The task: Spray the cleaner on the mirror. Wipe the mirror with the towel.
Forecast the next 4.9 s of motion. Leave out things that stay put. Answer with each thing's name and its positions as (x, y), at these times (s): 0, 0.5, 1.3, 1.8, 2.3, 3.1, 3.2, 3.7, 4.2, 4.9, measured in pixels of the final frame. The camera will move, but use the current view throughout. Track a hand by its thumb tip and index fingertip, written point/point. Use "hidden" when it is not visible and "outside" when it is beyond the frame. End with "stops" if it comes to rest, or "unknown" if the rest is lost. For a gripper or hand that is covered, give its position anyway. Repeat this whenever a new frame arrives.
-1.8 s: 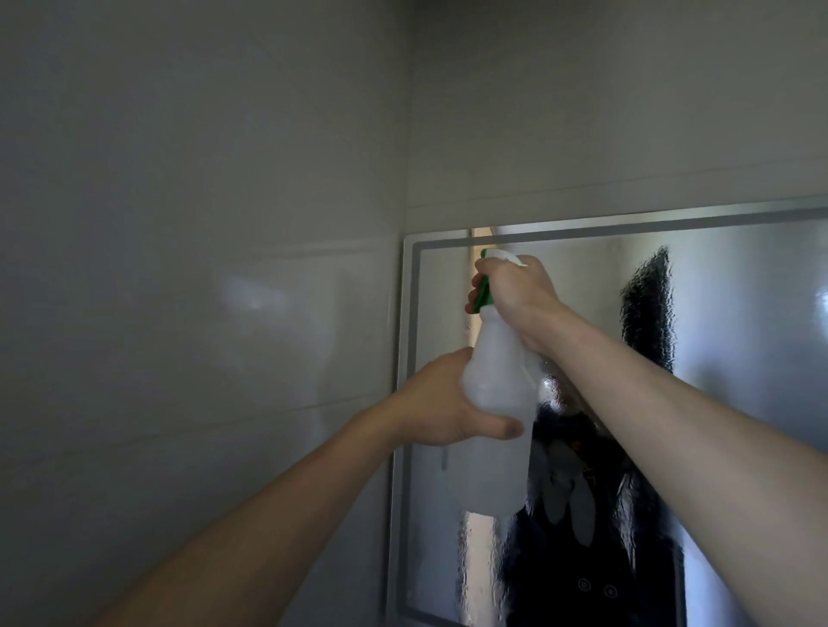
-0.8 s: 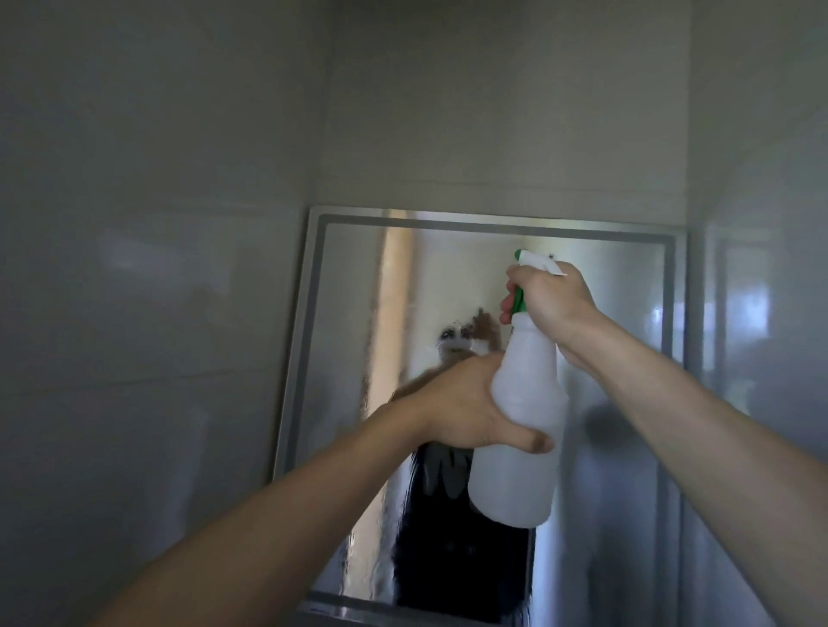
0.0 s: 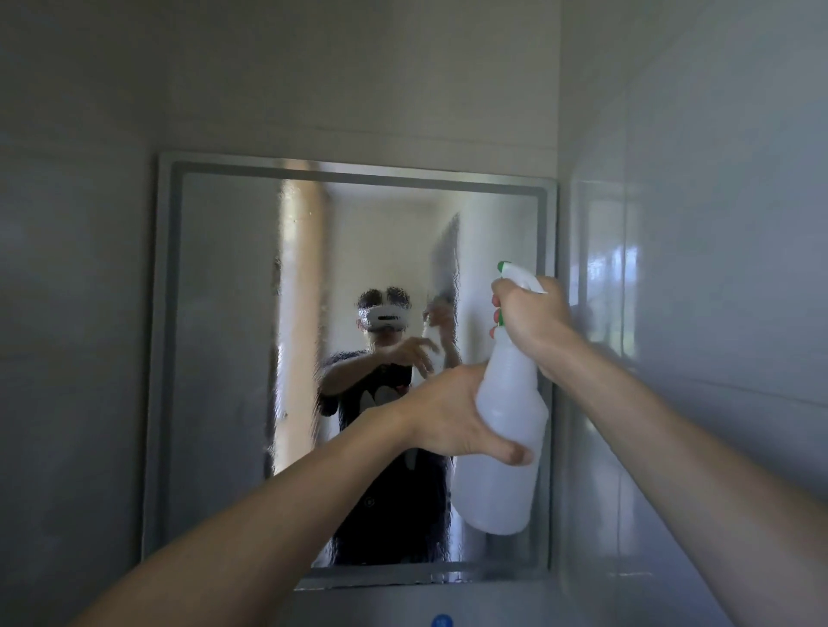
white spray bottle with green trigger: (507, 411) (552, 492) outside outside outside outside stops
left hand: (534, 459)/(526, 405) (575, 549)/(571, 486) outside outside outside outside outside outside unknown
right hand: (502, 294)/(507, 292) (542, 376)/(545, 395) (510, 626)/(533, 584) outside outside outside outside outside outside outside

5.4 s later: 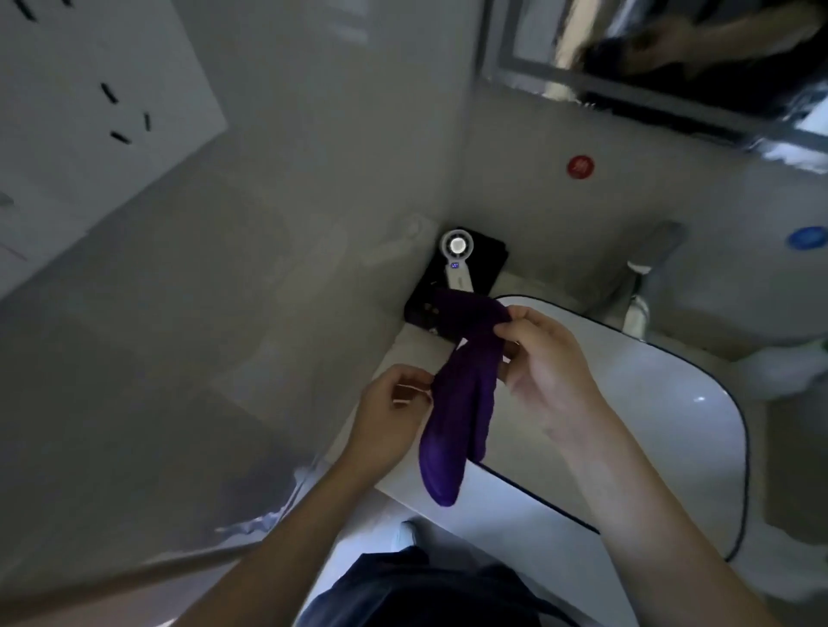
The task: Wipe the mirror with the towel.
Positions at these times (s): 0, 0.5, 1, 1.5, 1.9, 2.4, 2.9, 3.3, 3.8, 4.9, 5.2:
purple towel: (462, 394) (709, 321) (770, 383) outside outside outside hidden hidden hidden hidden hidden
left hand: (415, 400)/(435, 385) (737, 353)/(712, 305) outside outside outside unknown
right hand: (492, 334)/(494, 324) (778, 296)/(817, 311) outside outside outside unknown

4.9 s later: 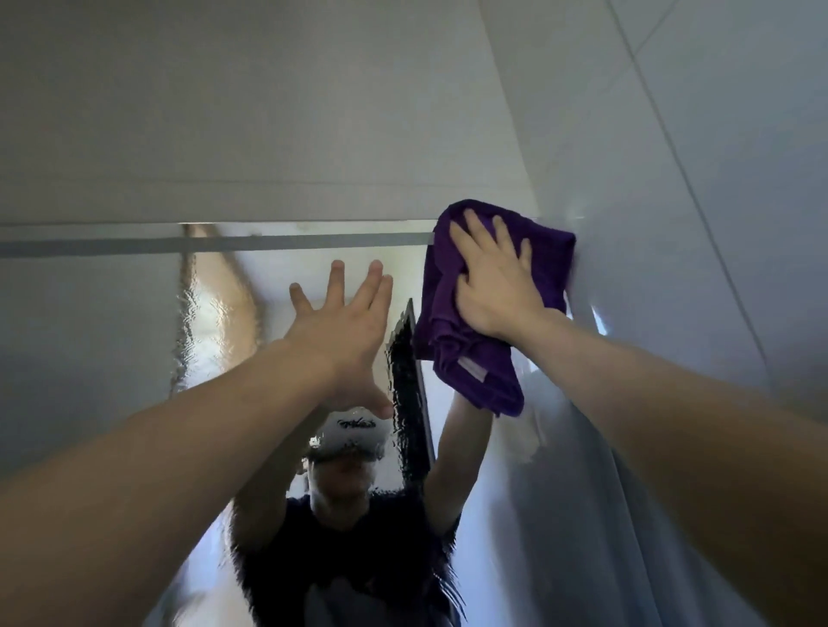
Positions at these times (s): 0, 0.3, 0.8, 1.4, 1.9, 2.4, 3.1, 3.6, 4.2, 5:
purple towel: (489, 300) (428, 376) (554, 464) (436, 292) (300, 453) (449, 336) (227, 357) (301, 492) (293, 302) (77, 523)
left hand: (397, 412)/(388, 268) (328, 423)/(331, 261) (296, 429)/(306, 294) (297, 433)/(303, 294) (161, 470)/(154, 298) (159, 471)/(150, 304) (53, 477)/(62, 273) (36, 509)/(29, 323) (39, 505)/(33, 322) outside
right hand: (463, 276)/(453, 221) (391, 363)/(365, 296) (535, 465)/(482, 397) (391, 260)/(396, 224) (227, 486)/(210, 408) (395, 308)/(407, 260) (138, 355)/(140, 289) (218, 529)/(213, 434) (210, 281)/(235, 216) outside

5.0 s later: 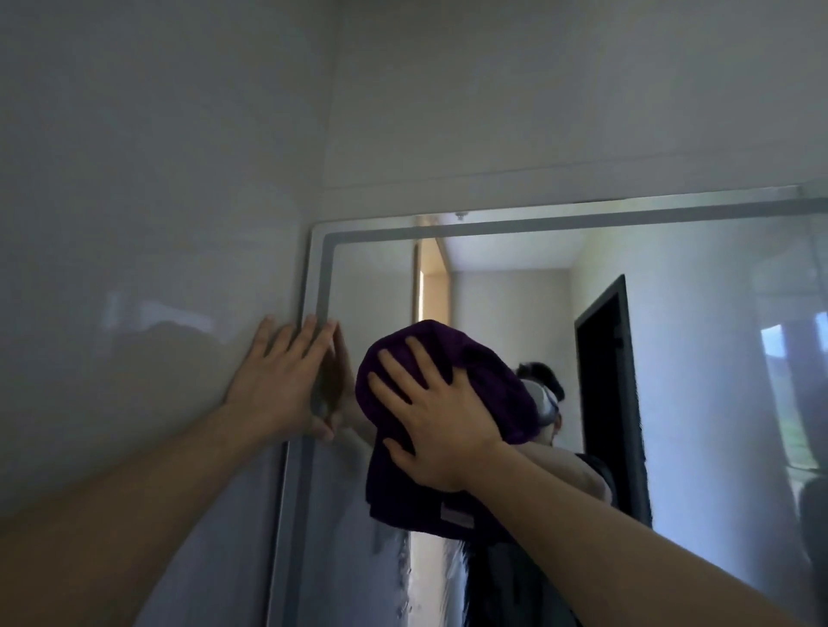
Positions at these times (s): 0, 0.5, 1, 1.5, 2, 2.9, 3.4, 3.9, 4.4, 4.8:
purple towel: (442, 427) (529, 321) (436, 298) (405, 291) (361, 297) (353, 335) (333, 489) (432, 524) (617, 510) (795, 519)
left hand: (342, 433)/(328, 310) (343, 431)/(329, 312) (344, 430)/(331, 310) (342, 431)/(331, 317) (341, 428)/(337, 324) (296, 356)/(298, 347) (335, 376)/(350, 328) (330, 404)/(355, 338) (474, 458)/(479, 365) (569, 494)/(562, 383)
right hand: (387, 436)/(373, 371) (461, 311)/(465, 253) (379, 284)/(385, 231) (345, 283)/(345, 232) (305, 284)/(304, 244) (301, 320)/(303, 271) (271, 476)/(289, 415) (380, 518)/(377, 446) (552, 497)/(545, 421) (717, 500)/(703, 421)

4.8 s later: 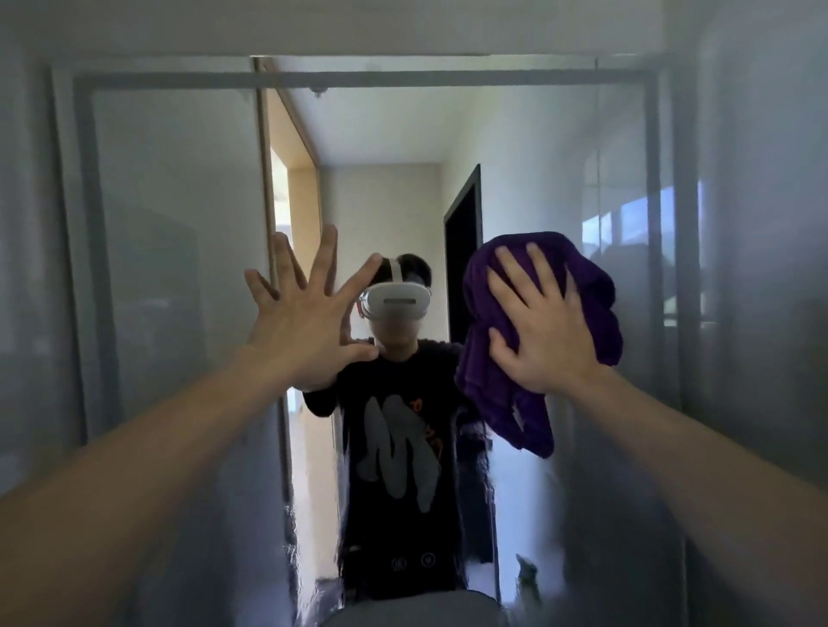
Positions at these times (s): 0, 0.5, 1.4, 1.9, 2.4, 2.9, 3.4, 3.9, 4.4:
purple towel: (538, 336) (632, 350) (568, 467) (367, 465) (272, 502) (430, 412) (436, 420) (323, 431) (197, 503)
left hand: (383, 346)/(374, 249) (384, 349)/(377, 252) (381, 352)/(375, 251) (381, 351)/(373, 249) (378, 348)/(369, 249) (398, 326)/(373, 245) (239, 355)/(238, 266) (178, 360)/(163, 281) (105, 373)/(131, 284)
right hand: (492, 332)/(490, 274) (594, 335)/(602, 280) (529, 445)/(558, 400) (318, 466)/(322, 400) (222, 534)/(202, 477) (387, 421)/(363, 359) (388, 407)/(398, 343) (274, 424)/(280, 358) (146, 536)/(114, 475)

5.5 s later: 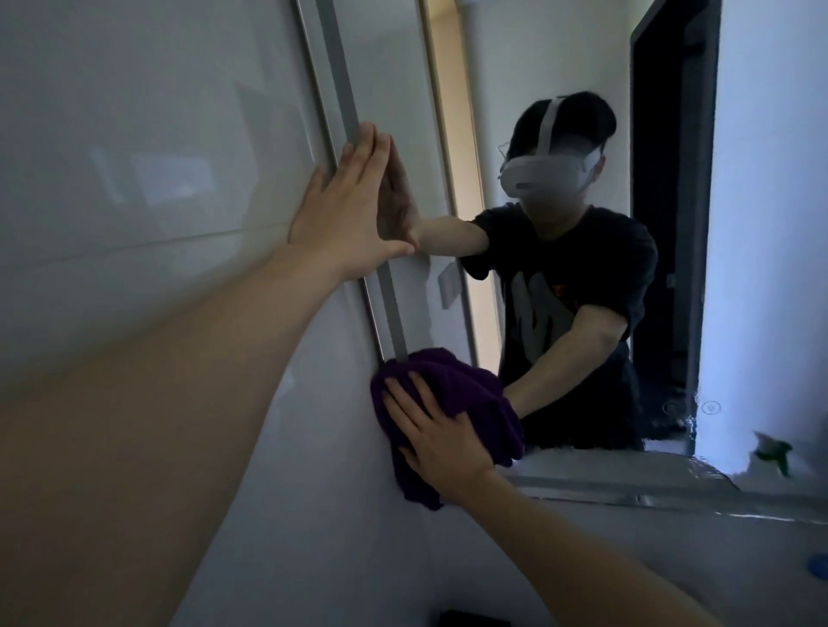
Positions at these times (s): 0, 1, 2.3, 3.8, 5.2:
purple towel: (442, 424) (737, 427) (666, 486) outside (665, 425)
left hand: (421, 251)/(379, 126) (417, 248)/(383, 123) (715, 295)/(762, 229) (709, 296)/(750, 230) (709, 297)/(759, 235)
right hand: (402, 441)/(392, 386) (665, 427)/(661, 363) (622, 502)/(605, 446) outside/(804, 186) (616, 402)/(674, 357)

